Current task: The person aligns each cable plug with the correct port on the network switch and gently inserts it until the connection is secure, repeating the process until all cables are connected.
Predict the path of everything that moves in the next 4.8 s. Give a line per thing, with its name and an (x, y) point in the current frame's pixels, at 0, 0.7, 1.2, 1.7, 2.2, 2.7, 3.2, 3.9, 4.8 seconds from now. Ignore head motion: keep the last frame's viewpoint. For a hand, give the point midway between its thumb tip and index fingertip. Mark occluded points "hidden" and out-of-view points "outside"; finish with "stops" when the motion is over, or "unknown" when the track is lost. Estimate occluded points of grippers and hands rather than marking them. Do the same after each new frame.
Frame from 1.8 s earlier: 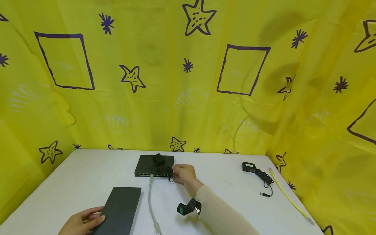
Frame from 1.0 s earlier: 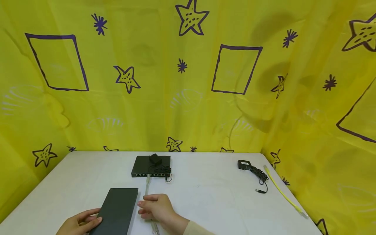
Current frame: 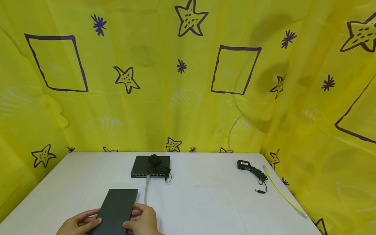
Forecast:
black network switch: (115, 213) (116, 212) (124, 210) (137, 209) (154, 207) (169, 204) (181, 200) (191, 197) (194, 195)
left hand: (103, 216) (106, 217) (113, 216) (128, 210) (145, 205) (160, 201) (172, 198) (182, 195) (186, 194)
right hand: (129, 217) (131, 216) (140, 212) (154, 208) (170, 205) (185, 202) (197, 198) (206, 195) (208, 195)

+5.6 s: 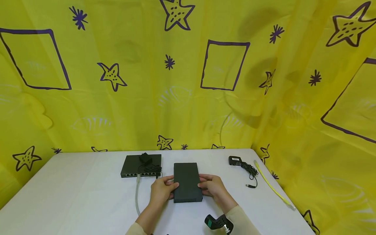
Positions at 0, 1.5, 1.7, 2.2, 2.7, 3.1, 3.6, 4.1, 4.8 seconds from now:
black network switch: (187, 182) (187, 181) (187, 181) (188, 180) (194, 177) (194, 175) stops
left hand: (179, 182) (183, 166) (183, 166) (183, 165) (183, 165) (185, 163) stops
right hand: (202, 182) (201, 182) (201, 188) (203, 189) (213, 179) (214, 175) (215, 175) (214, 183) (215, 181)

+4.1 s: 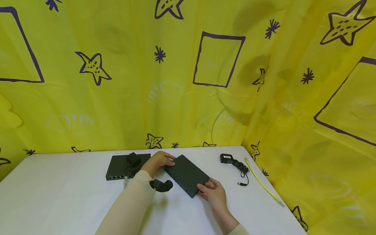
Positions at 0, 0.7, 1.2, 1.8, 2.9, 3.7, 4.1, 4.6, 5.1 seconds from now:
black network switch: (187, 175) (187, 174) (188, 171) (188, 168) (189, 169) (186, 168) stops
left hand: (177, 162) (176, 163) (175, 163) (175, 164) (174, 168) (171, 168) stops
right hand: (207, 182) (207, 181) (209, 174) (210, 170) (209, 167) (205, 165) (204, 165) (205, 165) (217, 166)

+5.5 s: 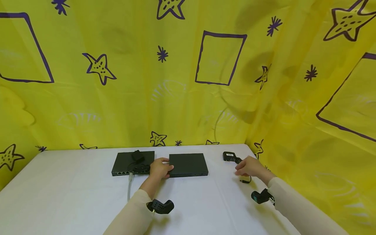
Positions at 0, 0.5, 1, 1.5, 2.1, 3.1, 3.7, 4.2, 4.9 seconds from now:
right hand: (239, 172) (246, 181) (246, 183) (246, 182) (242, 181) (228, 179) (221, 180) (215, 179) (210, 182)

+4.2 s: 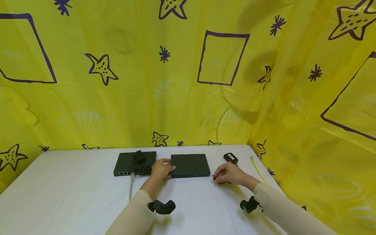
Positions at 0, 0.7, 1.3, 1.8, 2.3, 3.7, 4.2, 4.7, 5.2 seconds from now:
right hand: (217, 180) (212, 183) (209, 182) (208, 181) (207, 180) (207, 180) (207, 179) stops

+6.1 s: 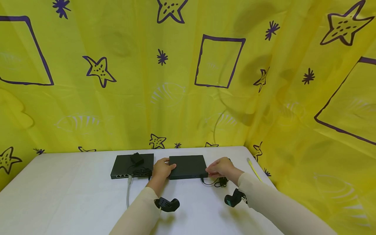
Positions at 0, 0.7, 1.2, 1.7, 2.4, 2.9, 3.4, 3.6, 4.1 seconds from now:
black power adapter with cord: (222, 181) (222, 181) (225, 170) (225, 170) (224, 169) (224, 169) (224, 169) (224, 168) (223, 165)
right hand: (210, 171) (233, 159) (234, 164) (233, 164) (232, 164) (231, 164) (230, 163) (230, 162) (229, 158)

